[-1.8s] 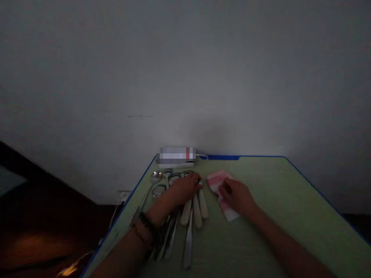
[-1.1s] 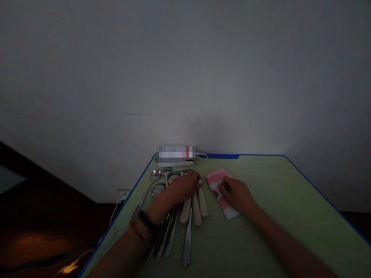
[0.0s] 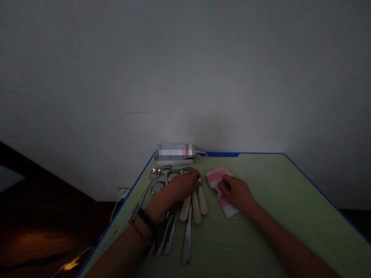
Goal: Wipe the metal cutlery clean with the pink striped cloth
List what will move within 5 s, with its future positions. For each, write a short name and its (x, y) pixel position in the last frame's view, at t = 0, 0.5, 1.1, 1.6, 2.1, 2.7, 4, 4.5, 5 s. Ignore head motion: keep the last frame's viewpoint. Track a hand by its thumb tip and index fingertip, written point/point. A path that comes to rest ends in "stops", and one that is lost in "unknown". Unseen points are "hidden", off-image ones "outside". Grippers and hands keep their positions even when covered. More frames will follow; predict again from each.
pink and white striped cloth: (222, 191) (222, 191) (223, 191) (233, 185) (232, 149) (217, 158) (231, 144) (229, 153) (221, 144)
fork with cream handle: (187, 199) (187, 199) (184, 200) (189, 176) (198, 164) (204, 161) (215, 148) stops
left hand: (200, 183)/(200, 179) (196, 184)/(185, 186) (194, 190)/(186, 194) (200, 169)/(199, 173) (200, 171)/(200, 174) (211, 167)/(208, 162) (212, 156)/(212, 155) (217, 161)/(213, 158) (219, 162)/(217, 162)
right hand: (221, 184)/(224, 189) (222, 184)/(225, 189) (220, 184)/(225, 189) (227, 172)/(229, 178) (243, 140)/(240, 143) (228, 152)/(221, 162) (252, 124)/(239, 141) (243, 133)/(214, 131) (232, 133)/(212, 138)

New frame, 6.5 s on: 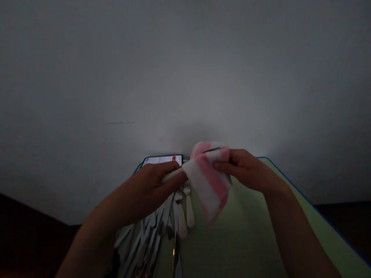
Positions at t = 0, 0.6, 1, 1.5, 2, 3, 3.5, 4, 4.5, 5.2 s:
pink and white striped cloth: (209, 177) (202, 201) (207, 171) (207, 199) (211, 178) (219, 155) (210, 162) (206, 186) (207, 186) (210, 168)
fork with cream handle: (184, 169) (181, 188) (190, 167) (191, 185) (185, 174) (185, 168) (187, 169) (184, 177) (184, 177) (178, 168)
left hand: (185, 177)/(184, 187) (184, 192)/(188, 197) (191, 171)/(191, 178) (192, 188)/(190, 194) (180, 181)/(185, 180) (180, 177)/(181, 178) (182, 177)/(181, 181) (185, 180)/(182, 177) (184, 179)/(182, 183) (180, 174)/(181, 177)
right hand: (215, 166)/(208, 165) (202, 192)/(193, 195) (207, 157)/(202, 159) (206, 189)/(191, 183) (212, 169)/(205, 171) (226, 142)/(217, 147) (219, 146)/(207, 150) (203, 177)/(196, 171) (207, 173)/(202, 176) (216, 153)/(207, 152)

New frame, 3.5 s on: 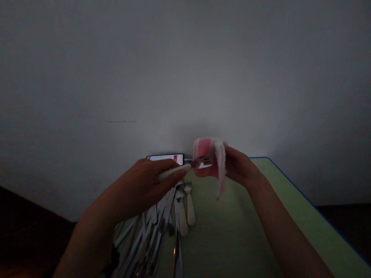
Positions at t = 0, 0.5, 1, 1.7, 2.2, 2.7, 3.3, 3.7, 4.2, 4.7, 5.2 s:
pink and white striped cloth: (211, 161) (207, 184) (207, 184) (210, 166) (206, 178) (209, 177) (221, 169) (225, 184) (227, 186) (222, 183) (219, 182)
fork with cream handle: (188, 167) (185, 175) (185, 175) (179, 166) (175, 195) (174, 167) (189, 171) (202, 185) (200, 183) (194, 174) (198, 178)
left hand: (183, 174)/(182, 179) (187, 177)/(184, 175) (185, 177)/(183, 181) (182, 172)/(182, 175) (181, 190)/(182, 193) (176, 161)/(177, 161) (194, 166)/(196, 165) (207, 180)/(210, 182) (204, 178)/(206, 181) (198, 171)/(201, 172) (200, 171)/(202, 174)
right hand: (220, 145)/(208, 149) (204, 175)/(197, 169) (208, 171)/(203, 174) (217, 151)/(208, 151) (207, 159)/(202, 163) (210, 162)/(204, 166) (223, 153)/(215, 154) (218, 171)/(217, 176) (217, 173)/(218, 179) (217, 172)/(215, 176) (215, 169)/(212, 173)

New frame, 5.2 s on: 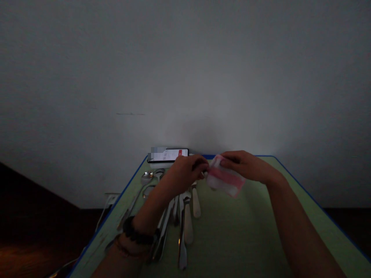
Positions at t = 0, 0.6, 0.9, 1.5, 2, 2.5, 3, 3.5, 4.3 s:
pink and white striped cloth: (225, 177) (213, 181) (232, 190) (234, 201) (237, 195) (228, 188) (244, 188) (223, 185) (221, 179)
fork with cream handle: (203, 172) (204, 164) (210, 167) (214, 171) (218, 175) (215, 166) (223, 166) (214, 159) (217, 157)
left hand: (206, 165)/(208, 169) (208, 157)/(214, 156) (210, 165)/(213, 168) (215, 169)/(205, 180) (211, 167)/(203, 177) (204, 157)/(199, 166) (204, 172)/(210, 154) (205, 158)/(206, 145) (211, 160)/(214, 144)
right hand: (222, 164)/(218, 168) (214, 167)/(207, 169) (216, 176)/(215, 180) (215, 180)/(215, 184) (223, 179)/(226, 185) (219, 176)/(217, 177) (230, 172)/(227, 175) (218, 170)/(215, 171) (218, 165)/(220, 168)

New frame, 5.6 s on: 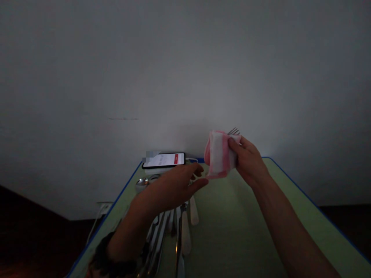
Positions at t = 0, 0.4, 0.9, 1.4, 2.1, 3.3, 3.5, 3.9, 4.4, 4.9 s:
pink and white striped cloth: (220, 154) (217, 151) (220, 171) (231, 159) (218, 189) (227, 193) (221, 172) (230, 197) (230, 199) (222, 185)
fork with cream handle: (220, 151) (216, 154) (205, 159) (197, 169) (200, 174) (202, 171) (202, 159) (203, 173) (202, 172) (204, 165)
left hand: (206, 180)/(205, 176) (210, 176)/(204, 183) (197, 167)/(188, 178) (193, 171)/(188, 182) (197, 176)/(190, 186) (198, 171)/(186, 185) (198, 161)/(189, 176) (201, 171)/(190, 185) (200, 177)/(188, 185) (199, 171)/(194, 163)
right hand: (230, 138)/(225, 140) (225, 139)/(221, 139) (219, 160)/(215, 149) (235, 142)/(232, 151) (211, 191)/(204, 180) (213, 174)/(217, 180) (216, 153)/(212, 157) (216, 176)/(214, 176) (214, 174)/(214, 175) (220, 167)/(211, 165)

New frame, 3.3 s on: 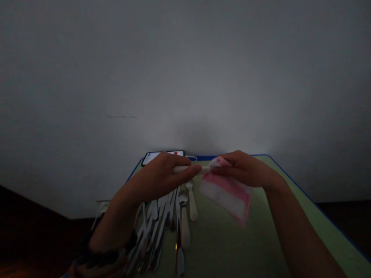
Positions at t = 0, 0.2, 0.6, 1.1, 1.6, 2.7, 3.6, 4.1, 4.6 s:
pink and white striped cloth: (228, 191) (222, 171) (231, 195) (231, 197) (223, 183) (227, 195) (223, 181) (221, 176) (224, 169)
fork with cream handle: (203, 169) (203, 157) (204, 171) (203, 170) (205, 163) (209, 163) (210, 156) (204, 168) (206, 162)
left hand: (199, 169)/(187, 183) (199, 159)/(190, 174) (203, 169)/(191, 183) (201, 175)/(189, 183) (200, 169)/(195, 161) (196, 166)/(197, 152) (190, 157)/(190, 142) (197, 179)/(197, 181) (202, 174)/(201, 180)
right hand: (214, 172)/(217, 178) (217, 152)/(213, 155) (217, 174)/(215, 174) (215, 172)/(214, 173) (221, 165)/(212, 163) (223, 181)/(217, 179) (220, 162)/(218, 164) (217, 168)/(215, 166) (219, 155)/(214, 148)

